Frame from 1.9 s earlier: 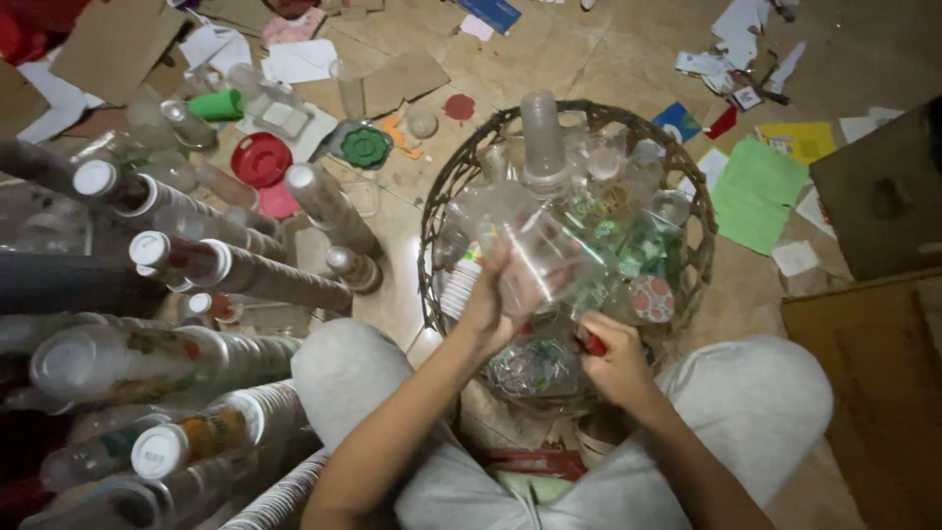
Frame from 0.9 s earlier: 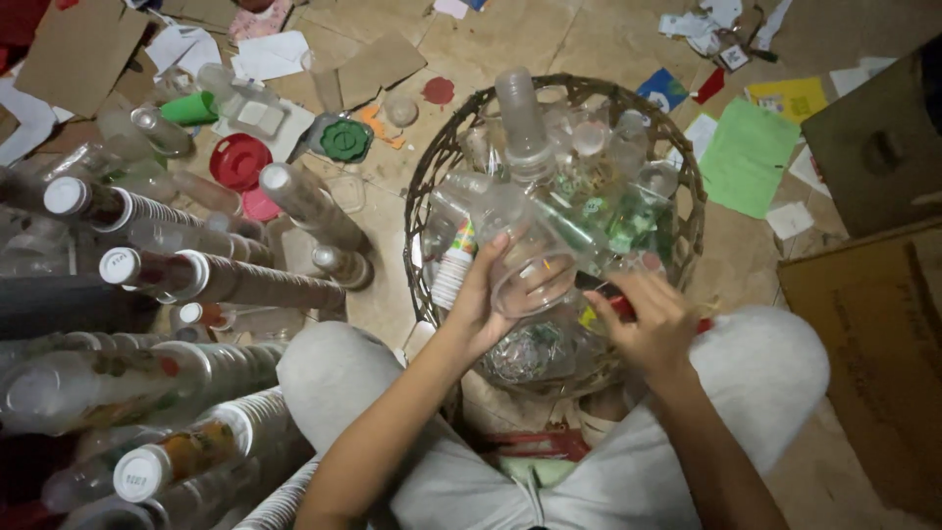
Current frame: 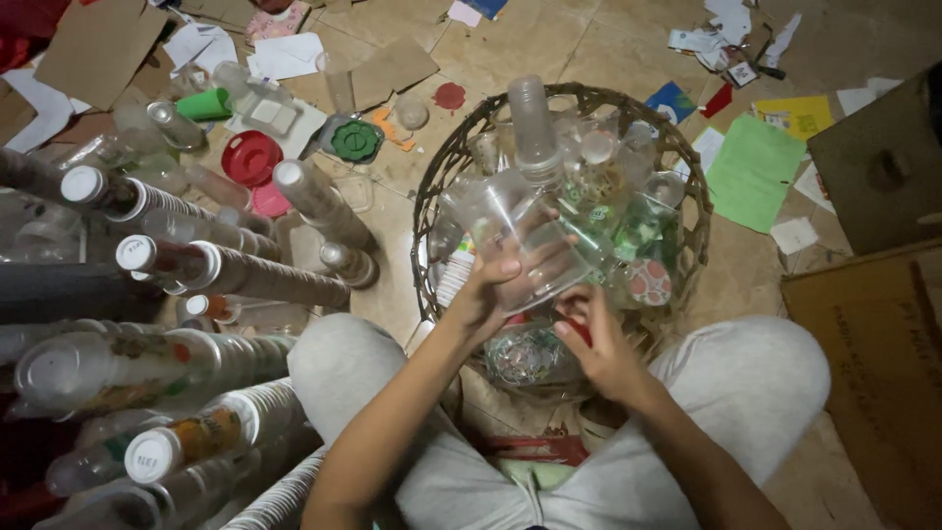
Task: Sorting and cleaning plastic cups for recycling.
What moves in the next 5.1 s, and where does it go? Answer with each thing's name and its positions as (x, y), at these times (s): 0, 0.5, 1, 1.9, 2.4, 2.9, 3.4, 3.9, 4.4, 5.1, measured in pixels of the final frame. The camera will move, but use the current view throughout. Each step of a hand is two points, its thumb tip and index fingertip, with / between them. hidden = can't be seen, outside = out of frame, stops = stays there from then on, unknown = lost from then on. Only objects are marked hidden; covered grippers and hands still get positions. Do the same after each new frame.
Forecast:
clear plastic cup: (521, 247) (570, 316) (569, 322) (541, 301) (484, 252) (491, 242) (499, 244) (533, 253) (530, 248) (539, 243)
red utility knife: (580, 331) hidden hidden hidden (561, 350) (581, 350) (575, 358) (597, 344) (606, 335) (611, 322)
left hand: (517, 270)/(525, 193) (569, 375)/(575, 256) (570, 381)/(578, 253) (546, 363)/(564, 254) (468, 293)/(501, 192) (444, 251)/(505, 190) (472, 266)/(513, 187) (544, 260)/(511, 214) (540, 248)/(506, 218) (512, 235)/(532, 225)
right hand: (558, 323)/(565, 293) (551, 362)/(557, 322) (548, 368)/(560, 330) (556, 353)/(544, 339) (554, 349)/(537, 331) (562, 347)/(551, 333) (551, 368)/(547, 347) (578, 349)/(551, 331) (583, 352)/(574, 332) (584, 326)/(579, 301)

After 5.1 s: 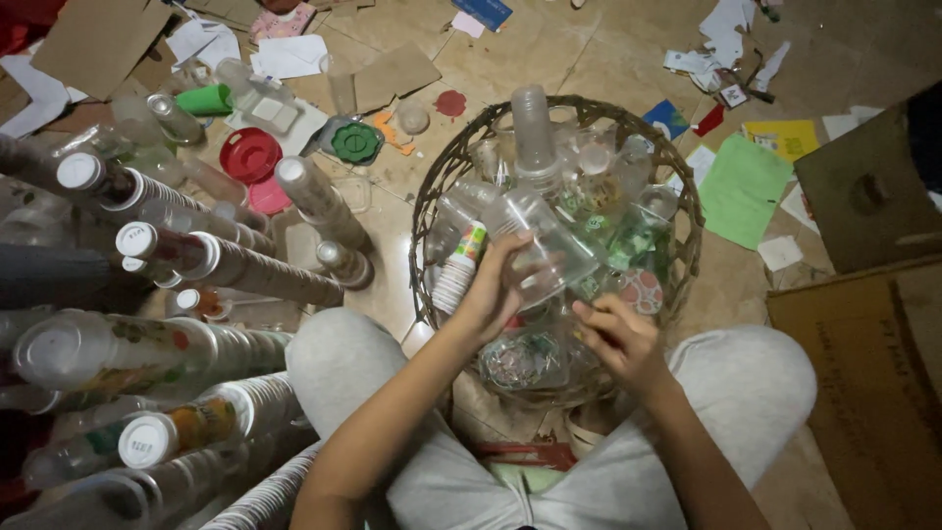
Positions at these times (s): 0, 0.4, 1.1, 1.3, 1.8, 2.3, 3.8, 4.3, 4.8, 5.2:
clear plastic cup: (542, 247) (525, 248) (503, 247) (503, 241) (513, 247) (521, 249) (541, 254) (537, 255) (536, 260) (526, 258)
red utility knife: (609, 327) (575, 343) (596, 318) (602, 313) (639, 312) (599, 326) (641, 298) (621, 320) (643, 302) (613, 323)
left hand: (517, 237)/(535, 230) (488, 224)/(530, 209) (461, 221)/(509, 203) (462, 221)/(510, 207) (479, 215)/(523, 211) (483, 216)/(524, 215) (518, 227)/(547, 221) (510, 235)/(545, 220) (507, 224)/(548, 230) (474, 213)/(539, 225)
right hand: (583, 330)/(579, 305) (544, 352)/(532, 325) (572, 327)/(559, 300) (572, 324)/(559, 298) (609, 302)/(608, 290) (573, 332)/(562, 310) (600, 302)/(591, 275) (578, 325)/(565, 303) (614, 303)/(603, 278) (584, 337)/(566, 315)

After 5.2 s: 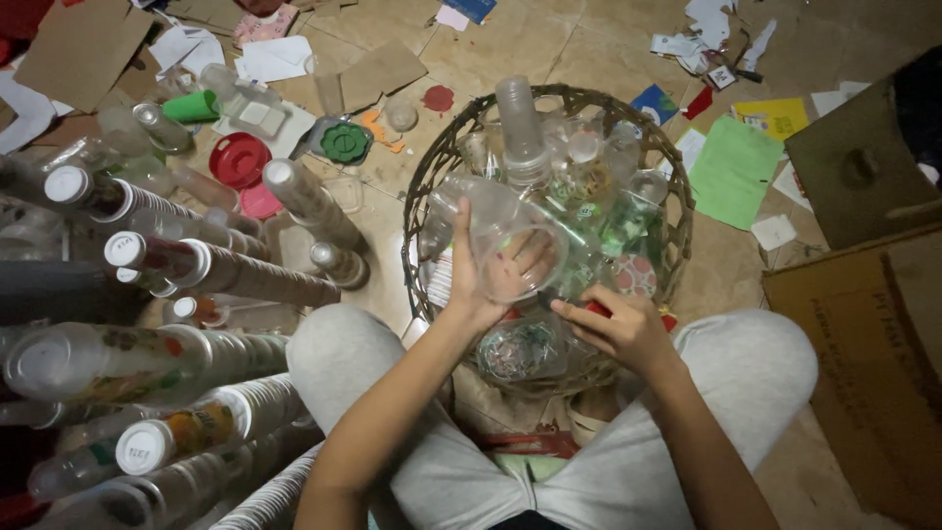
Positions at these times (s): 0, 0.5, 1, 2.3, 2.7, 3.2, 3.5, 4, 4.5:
clear plastic cup: (514, 247) (530, 267) (532, 271) (536, 259) (534, 250) (527, 238) (534, 252) (561, 278) (543, 275)
red utility knife: (602, 309) (662, 304) (671, 307) (617, 331) (622, 331) (621, 337) (623, 330) (636, 340) (627, 357)
left hand: (459, 204)/(525, 214) (505, 223)/(548, 244) (512, 229)/(555, 246) (514, 254)/(534, 198) (513, 247)/(520, 190) (504, 233)/(526, 196) (541, 274)/(528, 192) (568, 326)/(567, 208) (546, 304)/(545, 218)
right hand: (574, 325)/(555, 303) (634, 295)/(640, 272) (645, 292)/(651, 285) (589, 322)/(590, 308) (595, 325)/(597, 308) (591, 324)/(594, 308) (601, 326)/(602, 310) (638, 309)/(632, 311) (615, 323)/(609, 326)

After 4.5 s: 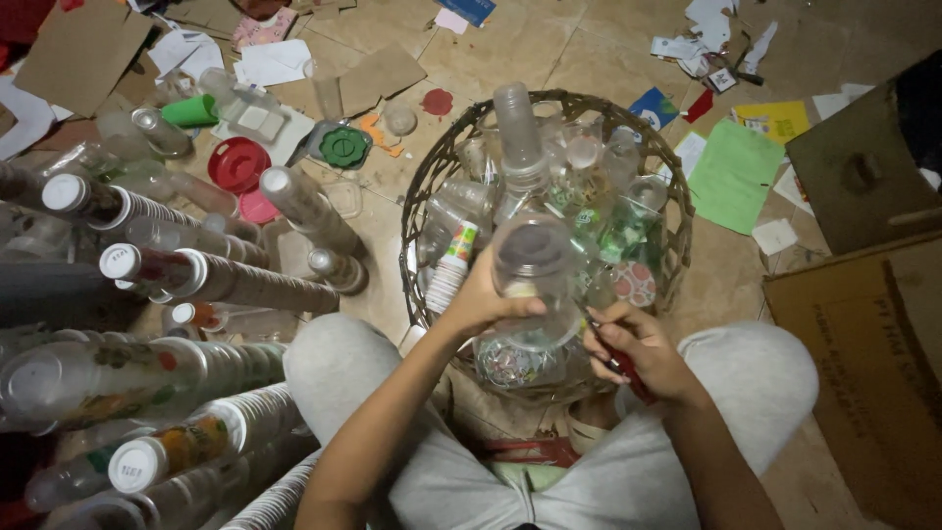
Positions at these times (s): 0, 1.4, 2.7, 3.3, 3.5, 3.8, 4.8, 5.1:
clear plastic cup: (537, 281) (527, 278) (532, 282) (564, 320) (567, 322) (567, 320) (504, 248) (499, 244)
red utility knife: (623, 362) (601, 359) (628, 316) (625, 316) (624, 317) (623, 310) (580, 321) (610, 302)
left hand: (541, 310)/(539, 224) (549, 306)/(538, 226) (514, 256)/(546, 234) (560, 286)/(573, 273) (570, 296)/(576, 276) (570, 293)/(576, 275) (453, 211)/(520, 216) (464, 212)/(532, 219)
right hand: (611, 329)/(604, 332) (592, 331)/(582, 329) (613, 317)/(633, 267) (596, 326)/(639, 239) (592, 326)/(637, 236) (595, 324)/(638, 236) (562, 326)/(561, 297) (589, 312)/(571, 283)

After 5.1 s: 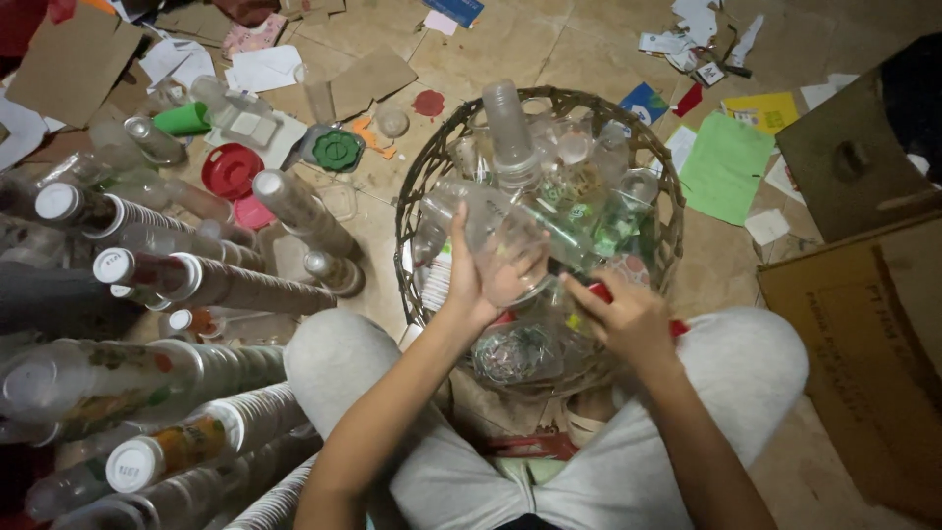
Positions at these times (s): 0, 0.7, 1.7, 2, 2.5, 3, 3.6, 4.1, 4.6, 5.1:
clear plastic cup: (492, 240) (492, 238) (498, 245) (497, 245) (492, 242) (489, 236) (491, 238) (492, 240) (496, 240) (549, 282)
red utility knife: (603, 296) (595, 306) (562, 327) (570, 316) (567, 315) (590, 293) (602, 286) (569, 318) (588, 299) (638, 288)
left hand: (456, 209)/(524, 215) (445, 211)/(513, 208) (434, 223)/(501, 197) (432, 225)/(496, 202) (426, 221)/(490, 197) (435, 219)/(502, 203) (446, 211)/(497, 214) (441, 215)/(502, 205) (444, 216)/(500, 203) (551, 263)/(549, 239)
right hand: (583, 307)/(564, 277) (566, 319)/(551, 293) (540, 328)/(541, 318) (545, 314)/(539, 293) (543, 314)/(536, 295) (557, 298)/(548, 277) (568, 291)/(560, 269) (543, 317)/(540, 302) (559, 296)/(552, 275) (609, 281)/(606, 261)

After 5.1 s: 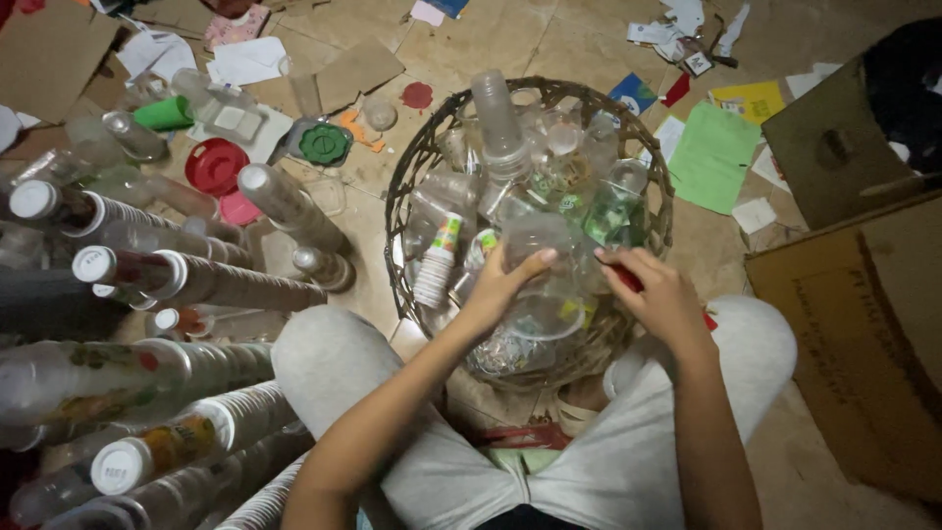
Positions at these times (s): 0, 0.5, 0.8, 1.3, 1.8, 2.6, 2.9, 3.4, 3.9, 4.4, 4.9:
clear plastic cup: (543, 275) (525, 255) (525, 255) (540, 299) (575, 241) (616, 253) (633, 254) (646, 266) (637, 275) (646, 294) (640, 283)
red utility knife: (633, 280) (631, 269) (640, 284) (640, 319) (640, 323) (607, 352) (602, 352) (598, 353) (601, 349) (613, 348) (609, 348)
left hand: (546, 256)/(542, 232) (545, 253)/(526, 205) (525, 255)/(512, 202) (531, 387)/(533, 238) (536, 283)/(527, 244) (536, 285)/(544, 277) (547, 298)/(554, 287) (563, 323)/(563, 305) (554, 316)/(553, 309) (560, 317)/(560, 308) (554, 308)/(560, 301)
right hand: (604, 273)/(600, 253) (608, 263)/(609, 245) (616, 282)/(622, 256) (595, 321)/(626, 242) (614, 296)/(636, 252) (611, 305)/(614, 293) (616, 298)/(613, 277) (606, 304)/(608, 276) (606, 307)/(612, 283) (628, 303)/(627, 289) (630, 301)/(622, 282)

